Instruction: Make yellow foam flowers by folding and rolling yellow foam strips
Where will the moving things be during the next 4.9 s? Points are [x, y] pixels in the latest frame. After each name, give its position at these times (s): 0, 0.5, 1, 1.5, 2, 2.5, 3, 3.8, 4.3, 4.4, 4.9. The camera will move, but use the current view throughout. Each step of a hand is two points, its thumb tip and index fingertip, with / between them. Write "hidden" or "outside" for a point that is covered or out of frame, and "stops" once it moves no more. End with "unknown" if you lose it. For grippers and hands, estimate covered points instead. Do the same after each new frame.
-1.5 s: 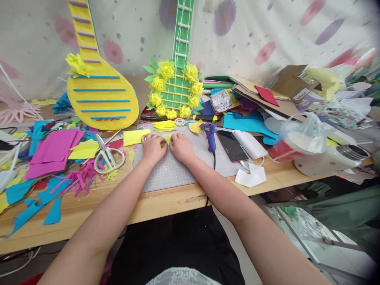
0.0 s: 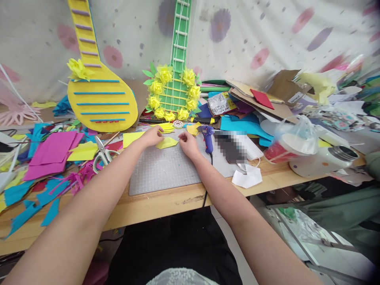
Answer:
left hand: [163, 139]/[163, 133] [164, 141]/[170, 138] [163, 147]/[164, 137] [163, 145]/[166, 142] [162, 146]/[164, 140] [162, 145]/[162, 141] [162, 144]/[162, 138] [161, 144]/[163, 139] [166, 144]/[166, 145] [167, 144]/[166, 145] [163, 145]/[166, 146]
right hand: [182, 142]/[179, 138] [184, 140]/[180, 136] [175, 144]/[170, 137] [179, 143]/[172, 137] [178, 145]/[172, 138] [175, 144]/[175, 139] [175, 143]/[176, 137] [175, 143]/[175, 141] [174, 143]/[173, 142] [172, 144]/[173, 142] [179, 144]/[175, 142]

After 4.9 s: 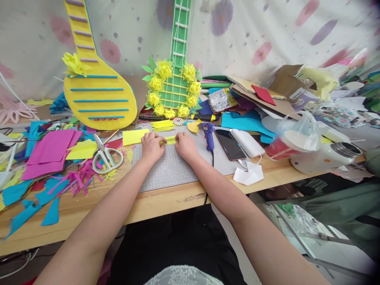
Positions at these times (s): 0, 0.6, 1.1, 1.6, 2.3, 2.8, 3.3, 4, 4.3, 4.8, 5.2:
left hand: [163, 143]/[166, 143] [162, 142]/[163, 136] [164, 141]/[164, 138] [165, 142]/[166, 139] [166, 144]/[168, 140] [171, 141]/[168, 142] [170, 139]/[169, 140] [167, 136]/[165, 139] [168, 138]/[166, 141] [173, 141]/[168, 144] [173, 143]/[169, 144]
right hand: [180, 142]/[176, 140] [173, 141]/[172, 134] [174, 141]/[171, 135] [177, 141]/[173, 140] [176, 142]/[172, 140] [172, 136]/[175, 127] [168, 135]/[175, 128] [170, 135]/[177, 128] [170, 135]/[177, 128] [168, 136]/[175, 126] [173, 132]/[179, 127]

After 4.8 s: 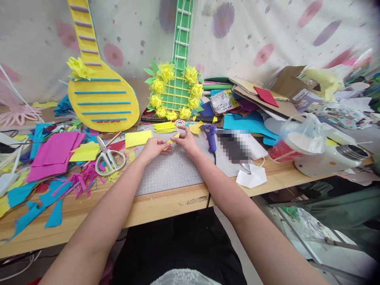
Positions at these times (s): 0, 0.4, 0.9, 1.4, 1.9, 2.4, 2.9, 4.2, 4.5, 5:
yellow foam strip: [171, 141] [172, 142] [171, 142] [172, 141] [171, 142] [171, 140] [171, 139] [172, 139] [172, 132] [169, 133]
left hand: [174, 143]/[170, 145] [175, 145]/[170, 146] [174, 144]/[170, 146] [174, 144]/[171, 146] [174, 144]/[170, 146] [174, 143]/[170, 145] [172, 144]/[168, 145] [162, 134]/[162, 134] [168, 143]/[171, 137] [143, 145]/[143, 139]
right hand: [170, 138]/[177, 128] [175, 134]/[181, 129] [173, 133]/[179, 129] [175, 133]/[178, 129] [171, 136]/[177, 130] [172, 134]/[177, 129] [173, 138]/[179, 130] [182, 140]/[184, 132] [184, 142]/[183, 132] [184, 143]/[182, 134]

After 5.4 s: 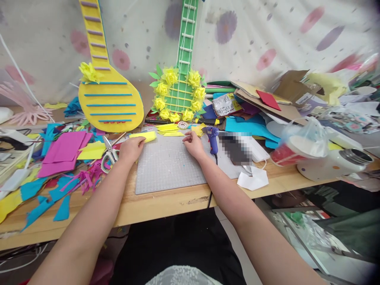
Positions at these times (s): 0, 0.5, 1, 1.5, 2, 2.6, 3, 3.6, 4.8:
yellow foam strip: [146, 137] [147, 137] [147, 137] [171, 143] stops
left hand: [143, 141]/[145, 139] [144, 142]/[143, 137] [144, 137]/[144, 140] [166, 145]/[167, 147] [160, 148]/[160, 141] [161, 143]/[155, 133] [161, 143]/[154, 134] [162, 143]/[163, 144] [168, 146]/[162, 143]
right hand: [187, 144]/[185, 136] [187, 143]/[184, 136] [187, 144]/[184, 136] [177, 148]/[174, 129] [180, 147]/[177, 136] [180, 145]/[179, 136] [181, 144]/[180, 137] [181, 143]/[178, 141] [180, 144]/[175, 140]

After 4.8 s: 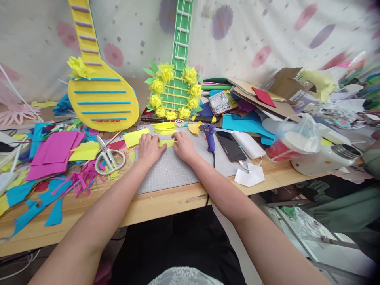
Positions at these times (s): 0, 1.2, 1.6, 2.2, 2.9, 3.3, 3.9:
right hand: [177, 143]/[172, 139] [171, 145]/[165, 139] [172, 143]/[168, 139] [173, 145]/[168, 137] [171, 146]/[166, 146] [170, 145]/[166, 147] [166, 147]/[167, 148]

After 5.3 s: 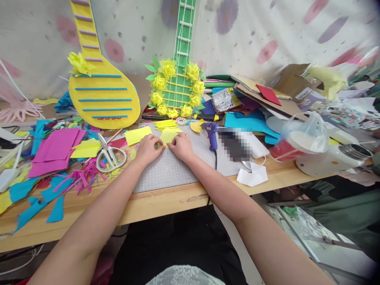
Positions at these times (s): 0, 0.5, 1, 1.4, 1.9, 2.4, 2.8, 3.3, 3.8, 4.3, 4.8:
left hand: [165, 146]/[162, 146] [165, 147]/[165, 145] [164, 146]/[164, 145] [165, 146]/[164, 145] [154, 146]/[162, 143] [165, 148]/[165, 149] [164, 148]/[166, 142] [163, 148]/[166, 150] [163, 148]/[165, 149] [164, 148]/[165, 149] [160, 147]/[165, 147]

